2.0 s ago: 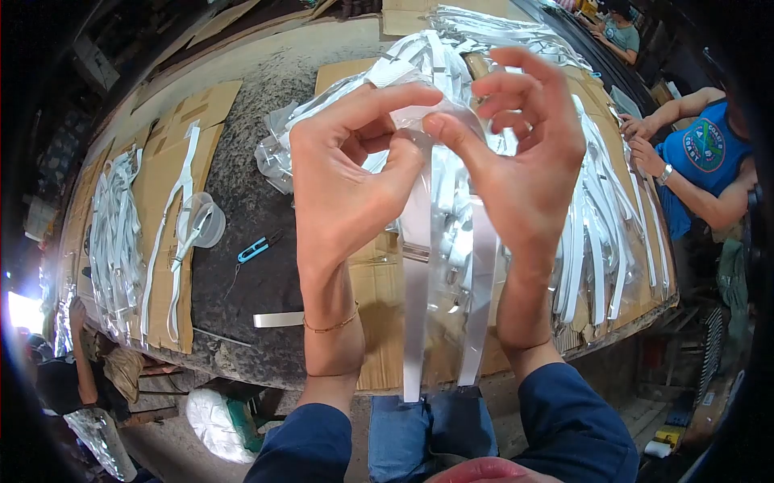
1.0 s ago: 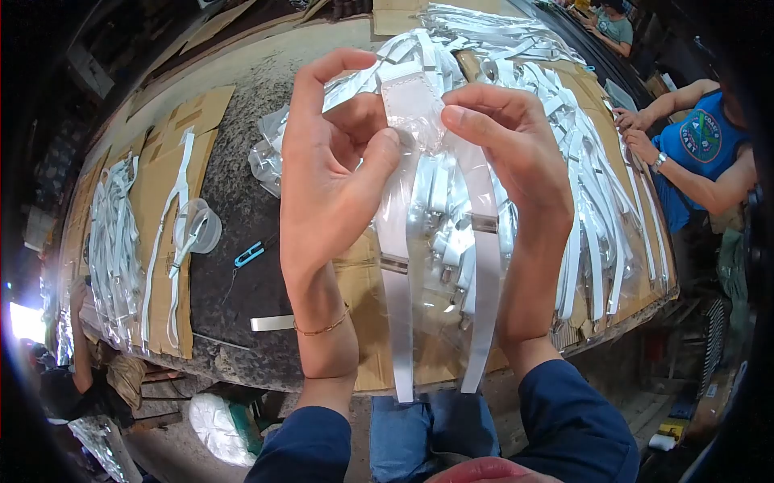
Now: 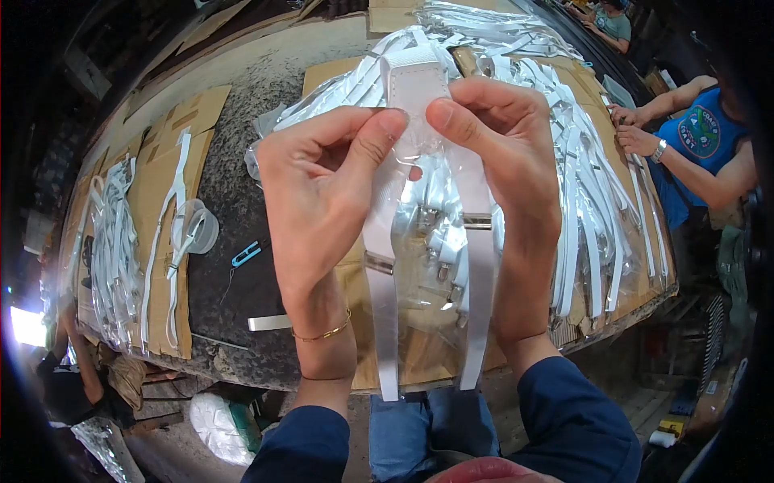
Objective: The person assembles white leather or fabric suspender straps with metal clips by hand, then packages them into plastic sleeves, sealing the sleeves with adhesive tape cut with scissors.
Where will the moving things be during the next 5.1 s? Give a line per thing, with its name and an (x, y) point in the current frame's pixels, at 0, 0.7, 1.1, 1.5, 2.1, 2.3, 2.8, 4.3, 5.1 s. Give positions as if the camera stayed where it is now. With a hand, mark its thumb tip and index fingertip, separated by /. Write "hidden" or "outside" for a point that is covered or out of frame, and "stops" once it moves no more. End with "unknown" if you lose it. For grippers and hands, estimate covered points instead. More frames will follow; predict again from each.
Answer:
white suspenders in clear plastic sleeve: (381, 217) (364, 190) (365, 193) (379, 193) (377, 166) stops
roll of clear adhesive tape: (270, 322) (270, 322) (270, 322) (270, 322) (310, 415) (324, 440) outside (384, 426) hidden
left hand: (400, 117)/(404, 121) (396, 99)/(392, 91) (366, 123)/(341, 107) (406, 148)/(390, 123) (304, 331)/(288, 324) (284, 355)/(271, 348) outside/(389, 481) (425, 424)/(418, 421) (403, 455)/(406, 444)
right hand: (426, 110)/(419, 105) (418, 98)/(415, 74) (409, 136)/(407, 119) (430, 101)/(416, 70) (324, 311)/(303, 300) (317, 339)/(301, 333) (408, 465)/(405, 464) (443, 418)/(440, 415) (412, 453)/(420, 430)

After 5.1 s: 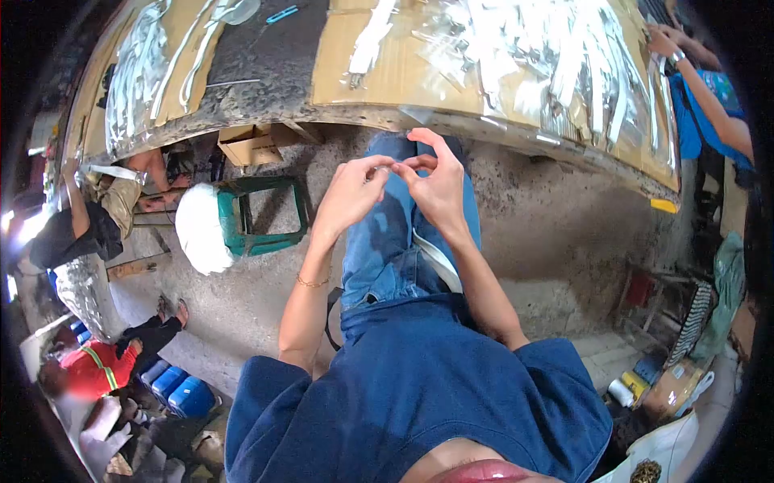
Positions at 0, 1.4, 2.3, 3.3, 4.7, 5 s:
white suspenders in clear plastic sleeve: (381, 18) (381, 18) outside (359, 6) (350, 18) (356, 0)
left hand: (386, 169)/(392, 167) (297, 65)/(283, 58) (363, 39)/(367, 39) (342, 74)/(356, 63) (347, 79)/(360, 62) (347, 80)/(359, 64)
right hand: (397, 168)/(411, 134) (424, 33)/(426, 26) (457, 37)/(453, 25) (376, 35)/outside (372, 23)/(372, 22) (371, 20)/outside

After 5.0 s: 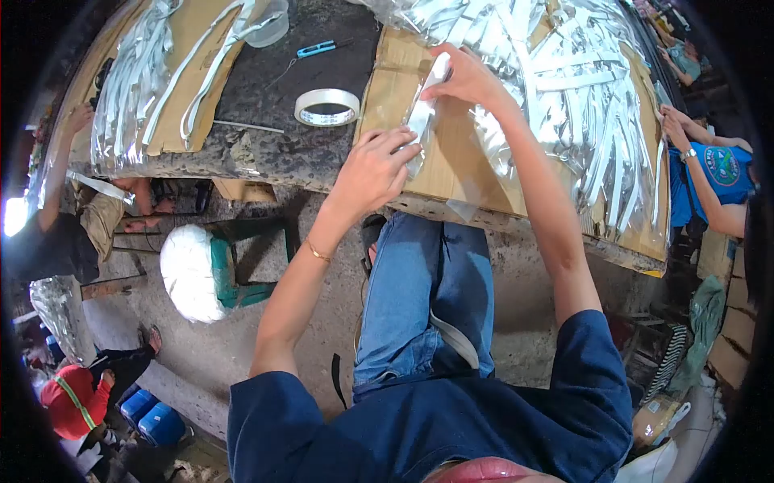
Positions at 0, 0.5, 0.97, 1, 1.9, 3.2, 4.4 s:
white suspenders in clear plastic sleeve: (438, 72) (448, 65) (461, 58) (461, 58) (459, 71) (450, 62) (411, 127)
roll of clear adhesive tape: (327, 107) (327, 107) (327, 107) (327, 107) (327, 107) (327, 107) (346, 106)
left hand: (401, 164)/(417, 147) (406, 166)/(417, 148) (413, 171)/(417, 156) (413, 173)/(416, 158) (404, 193)/(403, 158) (429, 155)/(421, 122) (367, 106)/(355, 88)
right hand: (426, 86)/(437, 50) (429, 114)/(428, 102) (437, 117)/(436, 96) (436, 118)/(435, 97) (433, 161)/(426, 136) (441, 98)/(447, 90) (381, 114)/(372, 102)

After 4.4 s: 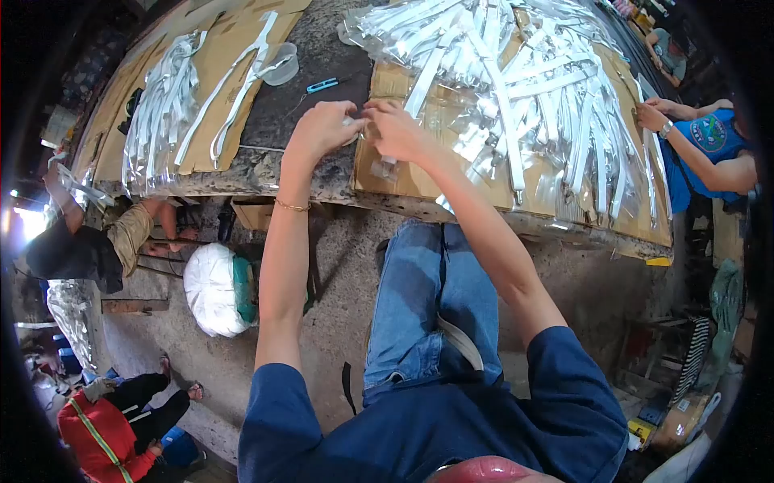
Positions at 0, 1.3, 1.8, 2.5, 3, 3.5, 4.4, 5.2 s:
roll of clear adhesive tape: (347, 128) (409, 269) (424, 256) (414, 253) (411, 250) (412, 246) (358, 135) (336, 103)
left hand: (362, 124)/(352, 112) (436, 284)/(427, 278) (449, 266)/(445, 260) (445, 261)/(438, 258) (442, 260)/(436, 258) (442, 249)/(436, 246) (373, 132)/(351, 114) (379, 108)/(366, 97)
right hand: (375, 133)/(367, 124) (455, 279)/(454, 273) (462, 263)/(459, 260) (458, 264)/(455, 260) (459, 262)/(455, 257) (472, 252)/(471, 247) (388, 123)/(397, 99) (415, 73)/(422, 56)

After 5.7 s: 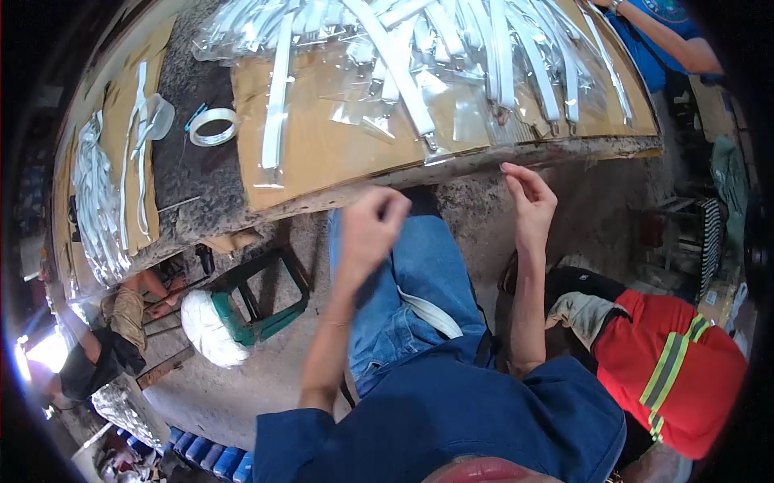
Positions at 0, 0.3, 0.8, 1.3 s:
left hand: (403, 204)/(397, 196) (445, 193)/(428, 178) (433, 158)/(447, 140) (411, 82)/(401, 83)
right hand: (506, 177)/(503, 168) (507, 194)/(505, 187) (523, 187)/(520, 179) (517, 152)/(514, 146)

